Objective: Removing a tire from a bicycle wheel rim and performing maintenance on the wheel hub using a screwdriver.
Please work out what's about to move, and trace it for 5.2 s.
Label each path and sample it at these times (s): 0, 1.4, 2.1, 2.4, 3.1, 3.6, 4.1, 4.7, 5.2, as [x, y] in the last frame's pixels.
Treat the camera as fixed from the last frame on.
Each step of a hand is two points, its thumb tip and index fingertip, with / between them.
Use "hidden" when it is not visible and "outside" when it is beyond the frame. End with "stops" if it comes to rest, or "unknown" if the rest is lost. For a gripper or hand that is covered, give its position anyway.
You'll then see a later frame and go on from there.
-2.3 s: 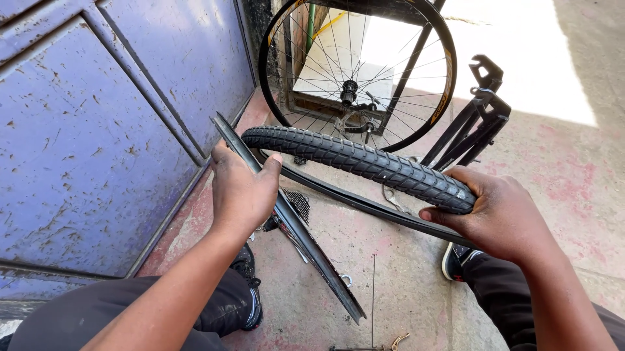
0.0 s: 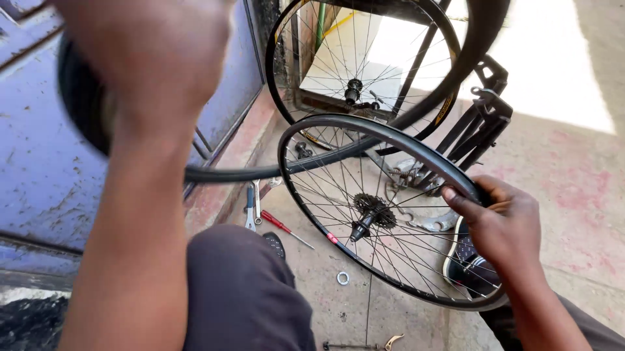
black bicycle tire with inner tube: [283, 161] hidden [67, 304] stops
black spoked rear wheel with cassette: [386, 213] [397, 218] [376, 216] [366, 212] [335, 225] [338, 215] [331, 215] [328, 212] [353, 228]
right hand: [450, 192]/[452, 196] [468, 200]/[469, 203] [421, 187]/[416, 184] [400, 196]/[391, 187] [459, 125]/[473, 118] [441, 124]/[470, 96] [449, 121]/[468, 108] [453, 128]/[475, 100] [364, 217]/[362, 235]

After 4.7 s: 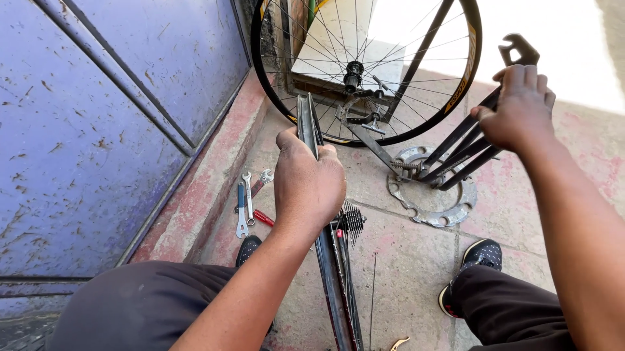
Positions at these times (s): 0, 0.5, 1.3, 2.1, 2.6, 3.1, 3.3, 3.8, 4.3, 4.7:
black spoked rear wheel with cassette: [332, 222] [359, 229] [343, 247] [453, 245] [393, 231] [408, 232] [412, 232] [407, 226] stops
left hand: [323, 146]/[311, 140] [323, 143]/[348, 170] [325, 224]/[328, 240] [379, 212]/[370, 256] [343, 215]/[342, 232] [345, 219]/[346, 237] [351, 219]/[350, 241] [363, 223]/[359, 252] stops
right hand: [475, 109]/[504, 74] [370, 212]/[367, 230] [358, 234]/[367, 227] [423, 275]/[450, 188] [426, 191]/[404, 252] [414, 196]/[412, 242] [414, 194]/[410, 238] [403, 192]/[400, 219] [395, 190]/[392, 215] [401, 193]/[397, 217]

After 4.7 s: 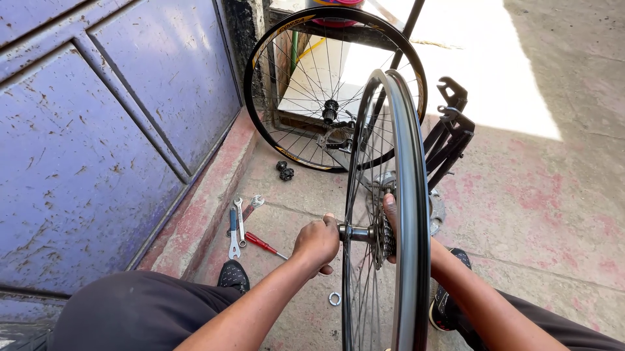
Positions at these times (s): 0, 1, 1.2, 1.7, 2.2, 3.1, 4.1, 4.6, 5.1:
black spoked rear wheel with cassette: [379, 231] [378, 231] [378, 231] [364, 234] [354, 245] [348, 222] [322, 205] [310, 182] [306, 178]
red-handled screwdriver: [268, 247] [268, 247] [268, 247] [268, 247] [268, 247] [268, 247] [268, 247] [265, 253] [262, 260]
left hand: [336, 217]/[334, 247] [335, 216]/[334, 247] [336, 216]/[335, 247] [331, 230]/[327, 248] [323, 253]/[324, 267] [341, 254]/[337, 259] [285, 164]/[316, 135] [296, 155]/[313, 133] [291, 158]/[310, 129]
right hand: [376, 208]/[375, 230] [382, 206]/[380, 230] [378, 203]/[377, 230] [375, 207]/[374, 232] [362, 233]/[364, 246] [405, 200]/[393, 174] [341, 307]/[344, 302] [259, 311]/[266, 286] [286, 300]/[289, 294]

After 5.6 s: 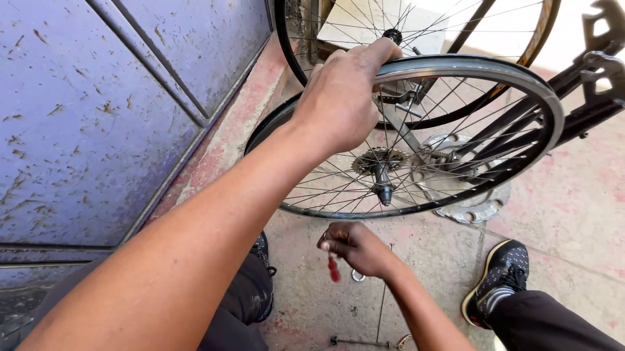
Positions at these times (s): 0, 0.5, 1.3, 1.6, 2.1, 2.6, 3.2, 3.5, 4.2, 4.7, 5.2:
black spoked rear wheel with cassette: [391, 151] [395, 158] [396, 169] [398, 173] [382, 168] [377, 168] [380, 165] [380, 166] [374, 160] [373, 158] [372, 155]
red-handled screwdriver: [332, 261] [396, 262] [510, 263] [522, 258] [490, 255] [465, 252] [464, 229] [465, 219] [454, 256] [448, 260] [424, 270]
left hand: [350, 95]/[394, 60] [356, 95]/[384, 87] [359, 221]/[367, 177] [382, 228]/[375, 187] [376, 221]/[371, 195] [376, 220]/[369, 195] [374, 220]/[369, 194] [375, 222]/[368, 195] [373, 216]/[365, 187] stops
right hand: [325, 250]/[325, 250] [428, 176]/[424, 157] [417, 189]/[418, 201] [419, 192]/[424, 208] [421, 186]/[422, 159] [397, 217]/[389, 211] [396, 215]/[395, 217] [399, 216]/[397, 219] [385, 217]/[389, 232] [383, 216]/[386, 233] [380, 217]/[376, 227]

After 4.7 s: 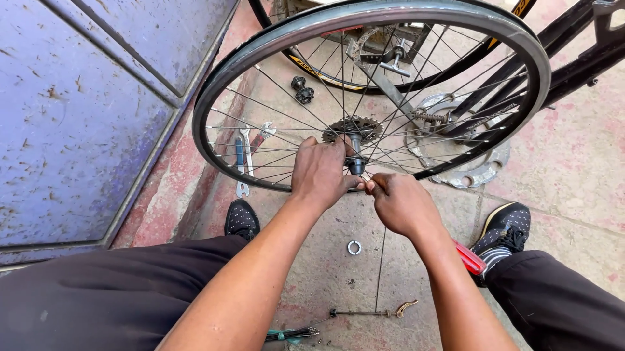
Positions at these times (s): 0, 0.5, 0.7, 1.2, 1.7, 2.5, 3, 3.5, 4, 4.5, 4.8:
red-handled screwdriver: [432, 227] [404, 238] [402, 237] [415, 235] [418, 239] [407, 243] [402, 259] [399, 269] [399, 260] [412, 242] [394, 244]
left hand: [360, 183]/[348, 154] [360, 180]/[349, 154] [362, 180]/[350, 154] [358, 180]/[348, 155] [361, 179]/[352, 157] [362, 168]/[353, 156] [363, 163]/[351, 155] [364, 155]/[348, 147] [366, 169]/[347, 146] [361, 173]/[348, 147] [360, 174]/[345, 147]
right hand: [371, 183]/[375, 201] [368, 185]/[365, 195] [368, 185]/[364, 193] [369, 182]/[363, 190] [370, 183]/[364, 189] [370, 183]/[363, 189] [370, 180]/[362, 192] [406, 227]/[400, 237] [383, 242]/[376, 241] [401, 237]/[401, 195] [391, 253]/[382, 220]

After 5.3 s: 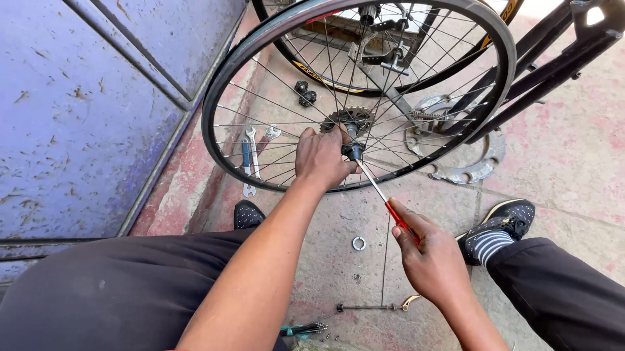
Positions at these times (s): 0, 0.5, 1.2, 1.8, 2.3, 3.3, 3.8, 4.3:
black spoked rear wheel with cassette: [352, 115] [355, 111] [355, 111] [367, 117] [359, 112] [356, 109] [362, 114] [361, 115]
red-handled screwdriver: [393, 211] [396, 207] [399, 201] [389, 212] [408, 197] [403, 199] [410, 199] [399, 183]
left hand: [357, 167]/[345, 143] [365, 168]/[347, 144] [366, 167]/[349, 143] [369, 168]/[357, 144] [369, 165]/[353, 141] [367, 165]/[350, 140] [368, 170]/[352, 145] [358, 171]/[349, 146]
right hand: [400, 233]/[394, 204] [410, 229]/[401, 206] [415, 226]/[403, 201] [395, 229]/[388, 203] [421, 219]/[411, 195] [417, 221]/[406, 200] [421, 218]/[415, 200] [400, 187]/[398, 183]

